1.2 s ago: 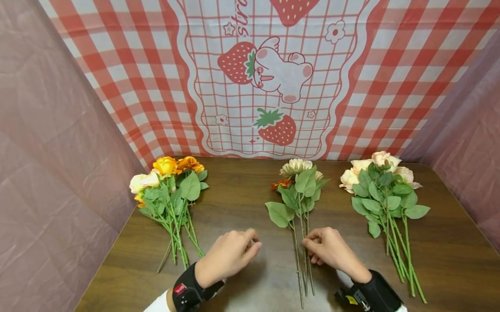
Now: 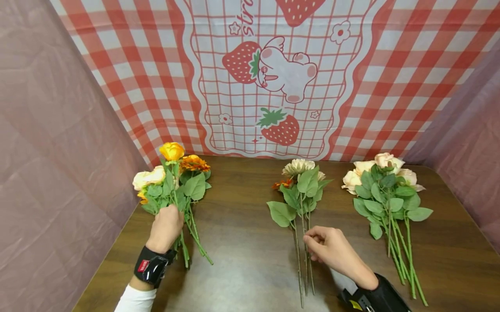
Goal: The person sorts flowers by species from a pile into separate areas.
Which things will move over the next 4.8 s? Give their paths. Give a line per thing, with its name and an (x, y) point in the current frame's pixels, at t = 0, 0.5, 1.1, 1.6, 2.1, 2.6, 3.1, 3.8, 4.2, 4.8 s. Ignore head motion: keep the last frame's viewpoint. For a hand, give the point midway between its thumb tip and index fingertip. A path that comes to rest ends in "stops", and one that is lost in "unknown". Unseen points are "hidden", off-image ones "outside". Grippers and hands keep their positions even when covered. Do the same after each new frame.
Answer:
orange rose: (175, 188) (192, 173) (257, 180) (280, 200) (307, 180) (398, 171) (410, 195) (409, 203) stops
left hand: (185, 215) (204, 208) (261, 231) unknown
right hand: (307, 238) (302, 241) (288, 252) (279, 264) (307, 236) (385, 216) (406, 235) (403, 245) (403, 246) (384, 235)

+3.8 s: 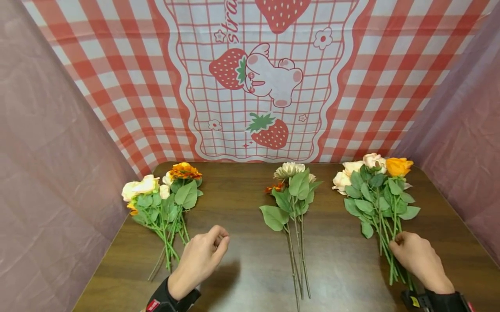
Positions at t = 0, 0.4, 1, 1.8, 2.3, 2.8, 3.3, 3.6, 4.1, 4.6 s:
pale peach rose: (157, 210) (157, 210) (157, 210) (156, 211) (152, 210) (162, 204) (195, 189) (219, 189) (253, 200) (276, 213)
left hand: (233, 238) (218, 230) (175, 231) (168, 237) (166, 231) (175, 227) (203, 223) (224, 229) (259, 249) (279, 264)
right hand: (394, 242) (393, 243) (375, 234) (352, 235) (343, 237) (338, 238) (318, 245) (300, 252) (275, 260) (278, 279)

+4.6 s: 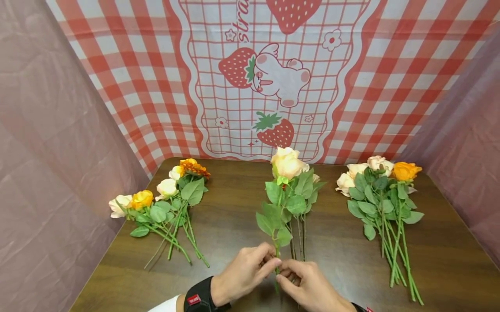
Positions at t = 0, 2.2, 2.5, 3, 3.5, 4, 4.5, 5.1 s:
pale peach rose: (281, 209) (396, 198) stops
pale peach rose: (145, 224) (145, 224) (145, 224) (143, 225) (143, 223) (141, 210) (147, 193) (189, 176)
right hand: (280, 274) (397, 245) (399, 239) (383, 233) (375, 233) (371, 234) (365, 236) (342, 241)

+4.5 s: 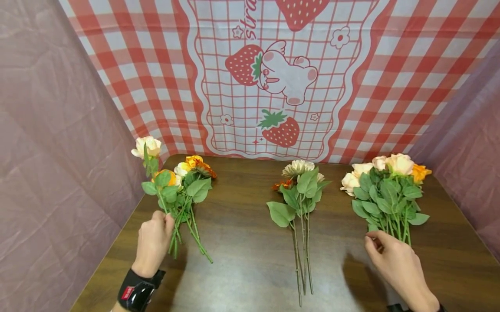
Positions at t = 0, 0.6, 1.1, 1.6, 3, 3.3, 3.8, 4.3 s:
pale peach rose: (159, 187) (203, 171) (267, 183) (272, 201) (381, 201) stops
left hand: (173, 219) (210, 218) (257, 237) (282, 254) (253, 248) (251, 249) (247, 255) (237, 249)
right hand: (369, 236) (346, 241) (294, 255) (281, 261) (382, 241) (386, 250) (393, 255) (393, 255)

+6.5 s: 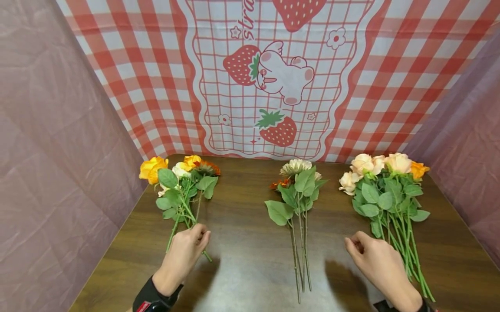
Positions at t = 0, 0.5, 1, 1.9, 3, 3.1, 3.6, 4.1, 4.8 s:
orange rose: (177, 197) (182, 191) (233, 191) (315, 206) (393, 198) (391, 198) (388, 198) stops
left hand: (213, 233) (219, 237) (256, 253) unknown
right hand: (352, 242) (343, 244) (298, 256) (308, 256) (394, 232) (394, 234) (392, 237) (391, 237) (373, 234)

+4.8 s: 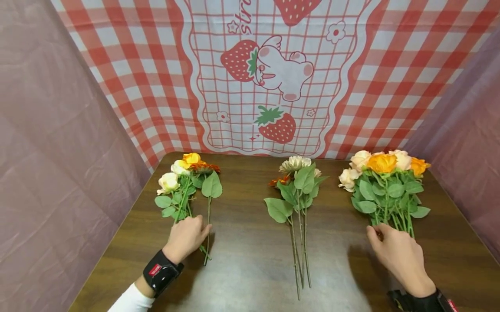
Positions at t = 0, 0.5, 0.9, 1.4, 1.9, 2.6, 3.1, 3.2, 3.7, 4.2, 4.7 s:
dark orange sunflower: (210, 198) (208, 196) (211, 173) (250, 168) (261, 186) (268, 193) (261, 199) stops
left hand: (209, 228) (206, 233) (214, 222) (256, 240) (268, 249) (273, 255) (259, 246) (258, 247) (253, 251) (220, 235) (179, 228)
right hand: (372, 232) (357, 237) (335, 241) (283, 254) (270, 274) (268, 272) (274, 262) (274, 256) (273, 253) (270, 255) (274, 265)

